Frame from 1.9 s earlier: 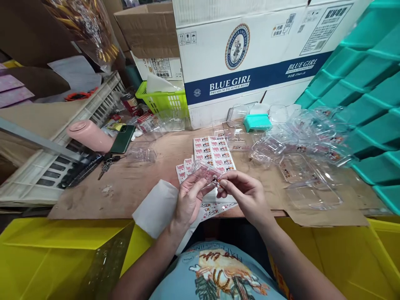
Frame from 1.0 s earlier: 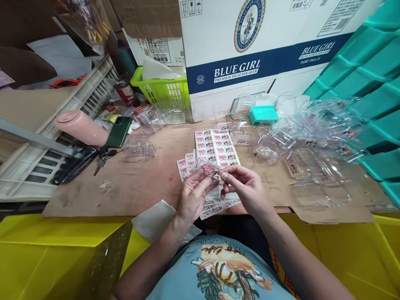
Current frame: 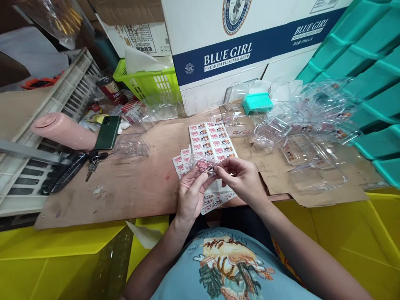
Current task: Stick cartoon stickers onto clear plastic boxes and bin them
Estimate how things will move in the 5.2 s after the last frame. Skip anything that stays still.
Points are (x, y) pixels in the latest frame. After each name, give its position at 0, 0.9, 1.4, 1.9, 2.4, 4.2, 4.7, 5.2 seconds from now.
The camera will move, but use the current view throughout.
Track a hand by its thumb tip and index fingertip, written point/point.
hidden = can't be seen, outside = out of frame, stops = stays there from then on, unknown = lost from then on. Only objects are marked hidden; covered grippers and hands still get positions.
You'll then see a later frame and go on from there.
clear plastic box with sticker: (206, 167) (208, 171) (204, 176) (231, 177) (341, 189) hidden hidden hidden
clear plastic box: hidden hidden hidden hidden hidden outside (345, 251) hidden
left hand: (209, 174)/(207, 167) (210, 180)/(207, 171) (210, 184)/(210, 181) (218, 175)/(231, 181) (271, 157)/(301, 119) outside (341, 256)/(352, 262) outside
right hand: (215, 167)/(218, 173) (212, 173)/(213, 157) (215, 172)/(212, 164) (236, 194)/(236, 167) (340, 206)/(369, 178) unknown

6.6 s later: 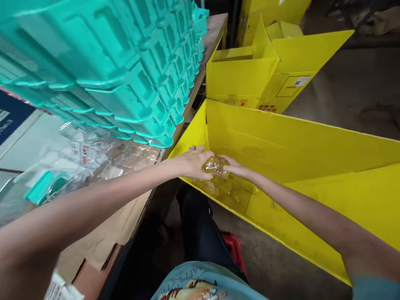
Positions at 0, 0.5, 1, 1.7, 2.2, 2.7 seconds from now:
clear plastic box: (214, 166) (213, 180) hidden hidden hidden hidden
clear plastic box: hidden (121, 175) (121, 175) (103, 201) (210, 182) hidden
right hand: (217, 167)/(216, 155) (207, 180)/(207, 175) (190, 151)/(185, 150) (189, 142)/(181, 143) unknown

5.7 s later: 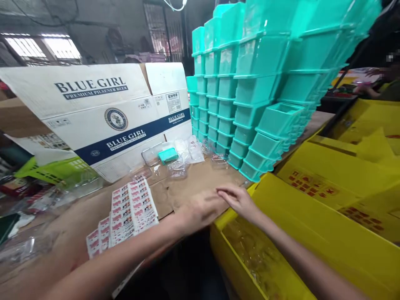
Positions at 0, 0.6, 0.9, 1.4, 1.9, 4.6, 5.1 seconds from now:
clear plastic box with sticker: (218, 160) (207, 151) (197, 145) (206, 166) (231, 193) hidden hidden
clear plastic box with sticker: (177, 170) (183, 169) (184, 169) (195, 173) (209, 164) hidden hidden
left hand: (206, 199)/(213, 192) (184, 180)/(187, 160) (184, 181)/(189, 162) (198, 184)/(202, 167) (209, 175)/(208, 157) (270, 239)/(267, 222) (191, 168)/(185, 155)
right hand: (219, 193)/(214, 191) (205, 154)/(206, 151) (197, 148)/(197, 141) (209, 160)/(204, 152) (237, 200)/(227, 192) unknown

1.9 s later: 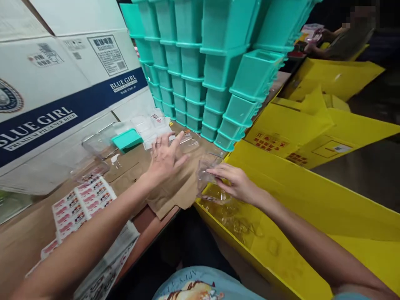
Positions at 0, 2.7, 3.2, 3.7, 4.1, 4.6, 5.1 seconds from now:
clear plastic box: hidden (164, 157) (164, 157) (167, 164) (220, 181) hidden hidden
clear plastic box: hidden hidden (147, 133) (150, 145) (136, 138) (232, 194) hidden
left hand: (184, 157)/(179, 136) (247, 199)/(243, 185) (162, 153)/(151, 138) (158, 151)/(151, 149) (152, 147)/(149, 151) (237, 202)/(235, 200) (155, 127)/(152, 125)

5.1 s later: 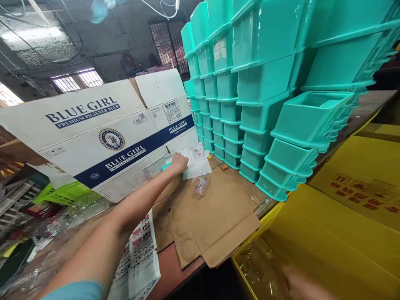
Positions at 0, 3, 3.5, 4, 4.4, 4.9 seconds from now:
clear plastic box with sticker: (201, 187) (277, 293) hidden hidden hidden hidden
cartoon sticker sheet: (141, 250) (141, 250) (141, 250) (141, 250) (140, 241) (136, 251)
stack of cartoon sticker sheets: (97, 282) (97, 282) (97, 282) outside outside outside
left hand: (194, 160)/(192, 158) outside (203, 289)/(213, 281) (84, 292)/(95, 278) (121, 207)/(124, 205) (103, 251)/(105, 238)

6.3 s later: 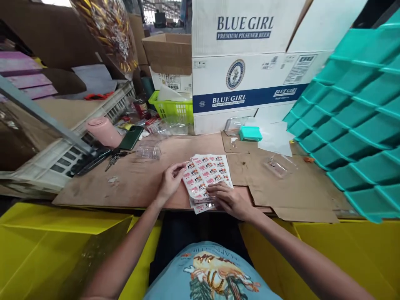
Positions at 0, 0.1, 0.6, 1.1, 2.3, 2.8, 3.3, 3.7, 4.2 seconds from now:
cartoon sticker sheet: (207, 175) (207, 173) (212, 179) (211, 170) (208, 169) (208, 169) (207, 169) (205, 167) (207, 163)
left hand: (186, 169)/(186, 165) (189, 171)/(189, 170) (199, 171)/(201, 169) (195, 167)/(193, 166) (204, 165)/(208, 153) (186, 157)/(198, 161) (186, 157)/(188, 159) (166, 154)/(159, 143) (149, 147)/(152, 149)
right hand: (216, 199)/(207, 197) (216, 191)/(209, 190) (202, 168)/(200, 162) (205, 150)/(208, 155) (207, 162)/(202, 155) (205, 158)/(208, 153) (205, 165)/(206, 159) (214, 153)/(215, 154) (171, 156)/(169, 139)

